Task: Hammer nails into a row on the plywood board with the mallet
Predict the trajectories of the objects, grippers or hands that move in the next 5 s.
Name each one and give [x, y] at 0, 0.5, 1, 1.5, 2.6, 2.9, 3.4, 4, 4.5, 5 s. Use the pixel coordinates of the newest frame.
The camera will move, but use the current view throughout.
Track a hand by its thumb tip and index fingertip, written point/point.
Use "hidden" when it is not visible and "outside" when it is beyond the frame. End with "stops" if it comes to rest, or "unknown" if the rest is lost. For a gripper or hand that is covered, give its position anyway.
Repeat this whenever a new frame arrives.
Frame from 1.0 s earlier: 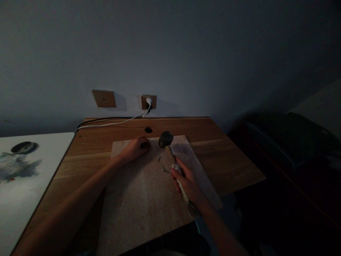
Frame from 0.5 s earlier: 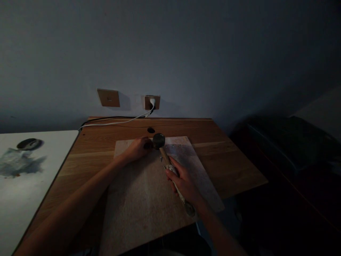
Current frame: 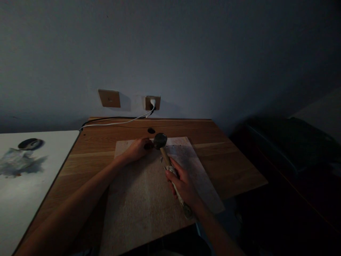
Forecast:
rubber mallet: [170, 167] [169, 168] [180, 170] [180, 169] [180, 170] [174, 168] [165, 168] [164, 169] [165, 169] [185, 171]
small metal nail: [161, 159] [161, 159] [159, 155] [156, 150] [148, 145] [148, 146] stops
left hand: [149, 149]/[152, 149] [149, 149]/[152, 148] [160, 162]/[162, 159] [148, 157]/[151, 159] [145, 149]/[148, 148] [146, 151]/[146, 147] [147, 150]/[146, 148] [145, 150]/[147, 147] [144, 150]/[146, 148] [164, 169]/[167, 170]
right hand: [165, 170]/[163, 156] [165, 170]/[164, 157] [176, 170]/[176, 159] [177, 171]/[174, 161] [176, 171]/[175, 160] [169, 171]/[168, 159] [161, 171]/[159, 157] [159, 173]/[157, 158] [160, 173]/[158, 158] [180, 170]/[182, 160]

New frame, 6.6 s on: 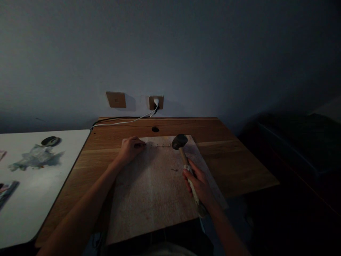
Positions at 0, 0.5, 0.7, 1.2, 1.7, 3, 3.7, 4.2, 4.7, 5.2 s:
rubber mallet: [187, 168] [183, 167] [171, 165] [162, 163] [162, 164] [192, 170] [192, 171] [179, 170] [156, 163] [154, 164]
small metal nail: [175, 170] [175, 170] hidden hidden hidden [139, 145] stops
left hand: [144, 146]/[145, 146] [145, 148]/[145, 146] [143, 148]/[146, 147] [141, 149]/[146, 146] [141, 148]/[145, 146] [137, 147]/[139, 147] [139, 147]/[139, 147] [139, 148]/[138, 147] [137, 149]/[139, 148] [136, 149]/[139, 148]
right hand: [182, 169]/[181, 159] [177, 169]/[177, 158] [165, 168]/[163, 155] [156, 166]/[154, 154] [156, 166]/[154, 153] [189, 172]/[188, 160] [189, 172]/[189, 161] [174, 172]/[172, 159] [150, 165]/[146, 153] [148, 167]/[146, 154]

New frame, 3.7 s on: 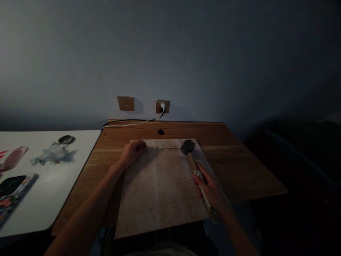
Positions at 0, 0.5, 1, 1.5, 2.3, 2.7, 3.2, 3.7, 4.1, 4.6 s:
rubber mallet: [197, 174] [184, 172] [161, 163] [159, 164] [160, 166] [182, 183] [185, 187] [191, 200] stops
plywood board: [167, 183] [167, 183] [167, 183] [167, 183] [167, 183] [167, 183] [167, 183] [170, 184] [211, 170] [231, 168]
left hand: [146, 148]/[145, 148] [145, 149]/[144, 148] [143, 150]/[146, 149] [142, 150]/[145, 149] [142, 151]/[145, 149] [145, 150]/[146, 149] [139, 150]/[139, 144] [133, 184]/[133, 175] [184, 182]/[185, 170] [205, 175]/[204, 174]
right hand: [194, 174]/[193, 164] [180, 173]/[178, 161] [157, 165]/[153, 154] [155, 166]/[152, 155] [155, 168]/[152, 155] [179, 175]/[176, 173] [185, 193]/[180, 192] [216, 197]/[211, 188] [257, 188]/[248, 180] [281, 188]/[279, 185]

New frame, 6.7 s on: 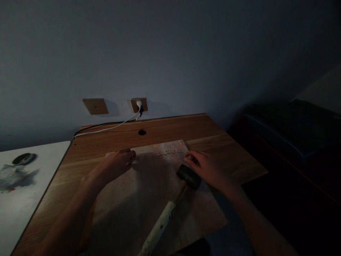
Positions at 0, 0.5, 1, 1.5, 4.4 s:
left hand: [126, 162]/[133, 161] [128, 160]/[131, 159] [131, 158]/[131, 163] [134, 159]/[136, 164] unknown
right hand: [185, 159]/[183, 159] [172, 150]/[169, 153] [166, 153]/[164, 156] [160, 154]/[159, 158] [144, 166]/[137, 168]

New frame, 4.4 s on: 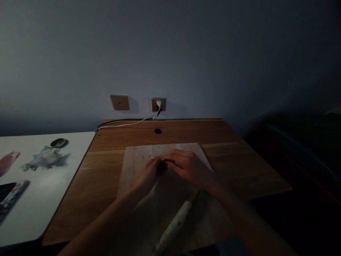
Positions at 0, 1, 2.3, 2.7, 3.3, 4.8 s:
rubber mallet: [184, 208] [184, 208] [184, 208] [184, 208] [184, 208] [235, 195]
plywood board: [168, 195] [168, 195] [119, 188] [150, 188] [173, 194] [173, 194]
bunch of small metal nails: [163, 166] [178, 173] stops
right hand: [166, 161]/[159, 163] [206, 178]/[205, 165] [165, 196]/[166, 175] [195, 183]/[198, 169] [205, 197]/[200, 186] [221, 191]/[212, 198]

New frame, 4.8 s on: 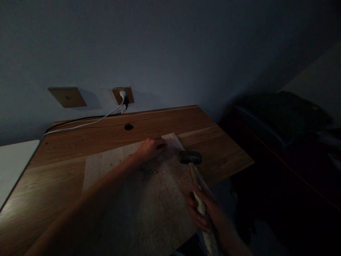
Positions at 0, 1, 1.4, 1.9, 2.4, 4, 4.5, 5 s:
rubber mallet: [198, 192] [192, 174] [187, 172] [186, 171] [187, 171] [186, 172] [188, 174] [190, 175]
left hand: [162, 147]/[166, 147] [163, 148]/[169, 141] [165, 148]/[168, 141] [164, 150]/[168, 141] [164, 149]/[168, 141] [163, 149]/[169, 140] [154, 178]/[155, 174] [154, 150]/[159, 149]
right hand: [192, 184]/[184, 191] [184, 169]/[185, 159] [181, 171]/[181, 156] stops

